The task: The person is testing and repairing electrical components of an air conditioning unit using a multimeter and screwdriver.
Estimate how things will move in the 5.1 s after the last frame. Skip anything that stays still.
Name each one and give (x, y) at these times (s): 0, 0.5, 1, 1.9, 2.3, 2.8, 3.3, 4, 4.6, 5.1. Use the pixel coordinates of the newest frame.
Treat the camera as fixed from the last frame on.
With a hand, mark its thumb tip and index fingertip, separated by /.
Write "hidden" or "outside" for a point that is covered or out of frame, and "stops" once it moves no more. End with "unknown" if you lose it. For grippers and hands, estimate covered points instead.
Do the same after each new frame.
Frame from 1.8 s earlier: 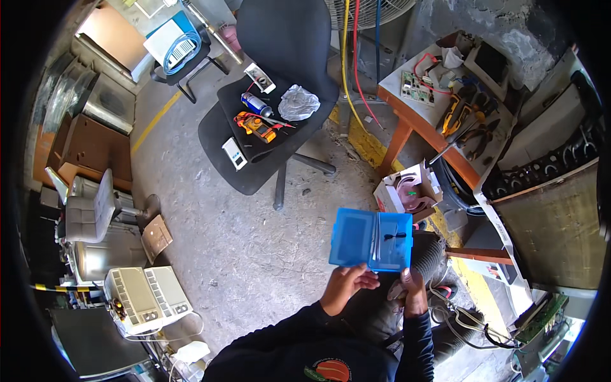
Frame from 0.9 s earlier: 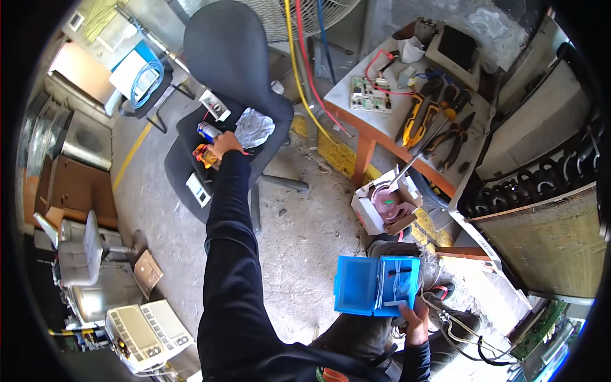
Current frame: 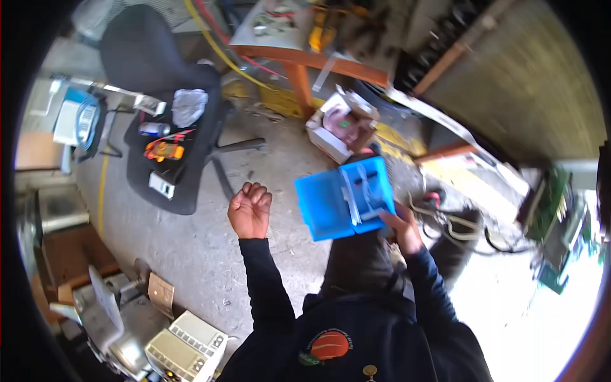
blue plastic case: (345, 199) (368, 219) (216, 143) (175, 120) stops
small transformer with wires: hidden hidden hidden (422, 253) (483, 296) (456, 286) (431, 287) (454, 289) (439, 289) (425, 290)
left hand: (238, 184)/(244, 187) (336, 240)/(333, 248) (204, 176)/(205, 185) (294, 194)/(296, 194) (476, 273)/(475, 269) (444, 271)/(442, 268) (419, 278)/(417, 277) (447, 281)/(439, 285) (431, 289)/(416, 291) (432, 287)/(412, 288)
right hand: (384, 214)/(378, 213) (395, 229)/(389, 236) (400, 227)/(390, 222) (419, 263)/(418, 244) (472, 304)/(494, 282) (450, 298)/(460, 279) (433, 287)/(427, 278) (458, 288)/(450, 282) (440, 292)/(435, 279) (430, 293)/(425, 280)

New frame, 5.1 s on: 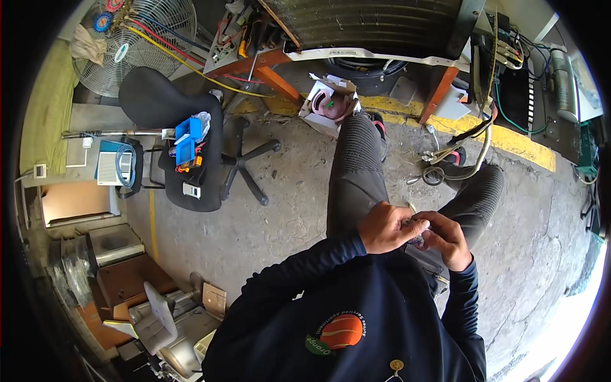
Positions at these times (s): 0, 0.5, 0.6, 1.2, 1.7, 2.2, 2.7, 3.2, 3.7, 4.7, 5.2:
small transformer with wires: (417, 232) (416, 238) (419, 234) (417, 199) (436, 232) (413, 213) (254, 107) (257, 89) (247, 89) (299, 239) (370, 234)
long screwdriver with yellow and black handle: (256, 57) (256, 57) (256, 57) (256, 57) (256, 57) (256, 57) (256, 57) (253, 41) (246, 43) (383, 215) (460, 245)
left hand: (423, 226)/(403, 232) (419, 229)/(401, 233) (417, 227)/(401, 231) (409, 188)/(415, 198) (439, 244)/(427, 235) (411, 220)/(419, 217) (243, 90)/(257, 91) (250, 67)/(262, 68) (239, 68)/(250, 69) (315, 245)/(322, 241) (426, 212)/(448, 208)
right hand: (425, 235)/(416, 220) (423, 237)/(414, 223) (423, 236)/(415, 219) (411, 220)/(422, 184) (428, 212)/(416, 194) (415, 205)/(413, 194) (447, 198)/(440, 196) (449, 198)/(441, 196) (446, 197)/(440, 195) (354, 230)/(357, 222) (438, 230)/(442, 215)

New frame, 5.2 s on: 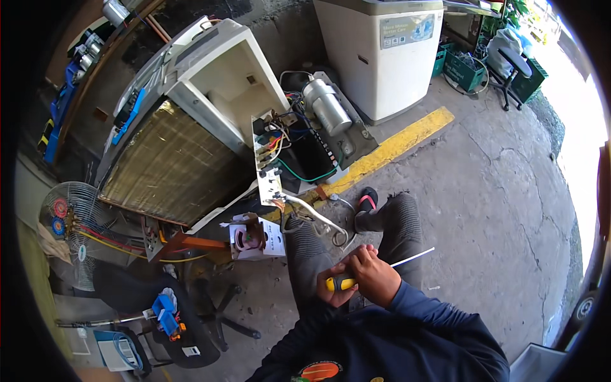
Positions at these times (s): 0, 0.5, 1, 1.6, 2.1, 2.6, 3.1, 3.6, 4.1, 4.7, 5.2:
small transformer with wires: (318, 310) (361, 272) (339, 259) (337, 264) (346, 276) (348, 272) (350, 272) (346, 267) (347, 261) (344, 253) (338, 239)
long screwdriver with yellow and black handle: (379, 268) (396, 248) (194, 20) (417, 35) (425, 234) (406, 235) (417, 242) (427, 234) (424, 231) (414, 237) (376, 270)
small metal screw: hidden hidden hidden hidden hidden hidden hidden (352, 242) (347, 233) (342, 230) (360, 235)
left hand: (341, 268)/(358, 252) (351, 251)/(361, 244) (338, 245)/(340, 247) (341, 253)/(348, 245) (354, 262)/(359, 255) (351, 259)/(357, 252) (355, 256)/(360, 251) (346, 244)/(353, 244) (338, 230)/(346, 233) (338, 227)/(342, 230) (358, 226)/(355, 226)
right hand: (361, 271)/(354, 260) (378, 256)/(374, 246) (177, 47)/(177, 33) (337, 30)/(353, 30) (421, 243)/(433, 230) (418, 232)/(437, 207) (443, 235)/(464, 217) (477, 225)/(497, 206) (481, 225)/(502, 205) (450, 242)/(477, 218) (379, 297)/(377, 273)

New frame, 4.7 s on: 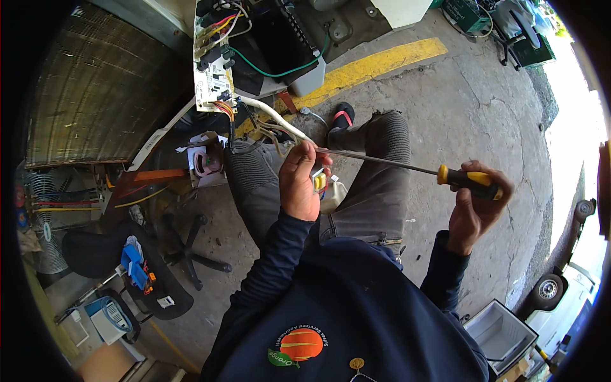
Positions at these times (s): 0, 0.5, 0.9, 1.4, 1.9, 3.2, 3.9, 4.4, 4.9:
small transformer with wires: (320, 180) (314, 163) (327, 163) (331, 166) (338, 149) (321, 170) (314, 163) (333, 167) (365, 164)
long screwdriver with yellow and black handle: (415, 169) (358, 202) (364, 219) (371, 220) (369, 218) (343, 192) (374, 191) (372, 206) (388, 212)
small metal screw: (318, 150) (345, 158) (365, 153) (390, 147) (377, 151) (339, 182) (376, 174) (383, 156) (419, 167)
left hand: (312, 146)/(318, 150) (343, 146)/(338, 145) (363, 159)/(358, 151) (321, 143)/(339, 132) (340, 149)/(343, 117) (320, 140)/(334, 145) (314, 134)/(330, 129) (349, 138)/(360, 145) (356, 171)/(364, 172)
right hand: (460, 185)/(495, 163) (360, 235)/(359, 206) (353, 177)/(370, 134) (364, 165)/(378, 133) (341, 176)/(351, 155) (329, 192)/(331, 184) (341, 189)/(347, 173) (351, 177)/(353, 169) (379, 180)/(384, 174)

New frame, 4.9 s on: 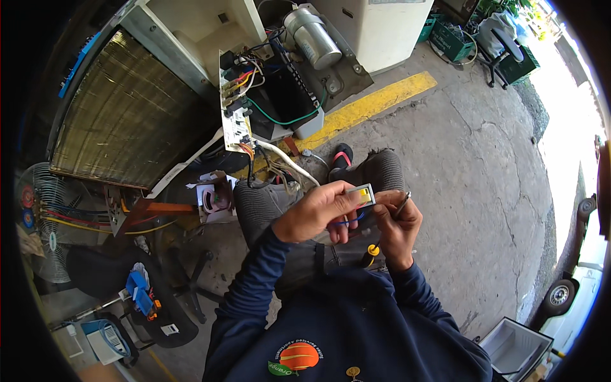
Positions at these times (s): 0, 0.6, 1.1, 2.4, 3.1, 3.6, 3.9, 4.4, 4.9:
small transformer with wires: (362, 196) (350, 135) (358, 135) (366, 134) (367, 108) (347, 93) (340, 89) (344, 89) (344, 106)
long screwdriver with yellow and black handle: (384, 236) (402, 242) (405, 109) (395, 90) (407, 72) (396, 53) (362, 51) (370, 52) (364, 65)
small metal screw: (409, 195) (443, 213) outside outside outside outside outside outside outside
left hand: (354, 202)/(361, 203) (359, 153)/(342, 123) (372, 152)/(342, 120) (354, 163)/(350, 137) (330, 131)/(327, 111) (276, 57)/(287, 48) (268, 53)/(282, 43) (255, 45)/(272, 32) (313, 141)/(337, 124)
right hand: (375, 209)/(378, 204) (372, 256)/(374, 250) (367, 154)/(375, 124) (372, 144)/(368, 113) (365, 129)/(368, 97) (326, 109)/(354, 81) (325, 105)/(355, 91) (328, 98)/(364, 91) (329, 123)/(361, 102)

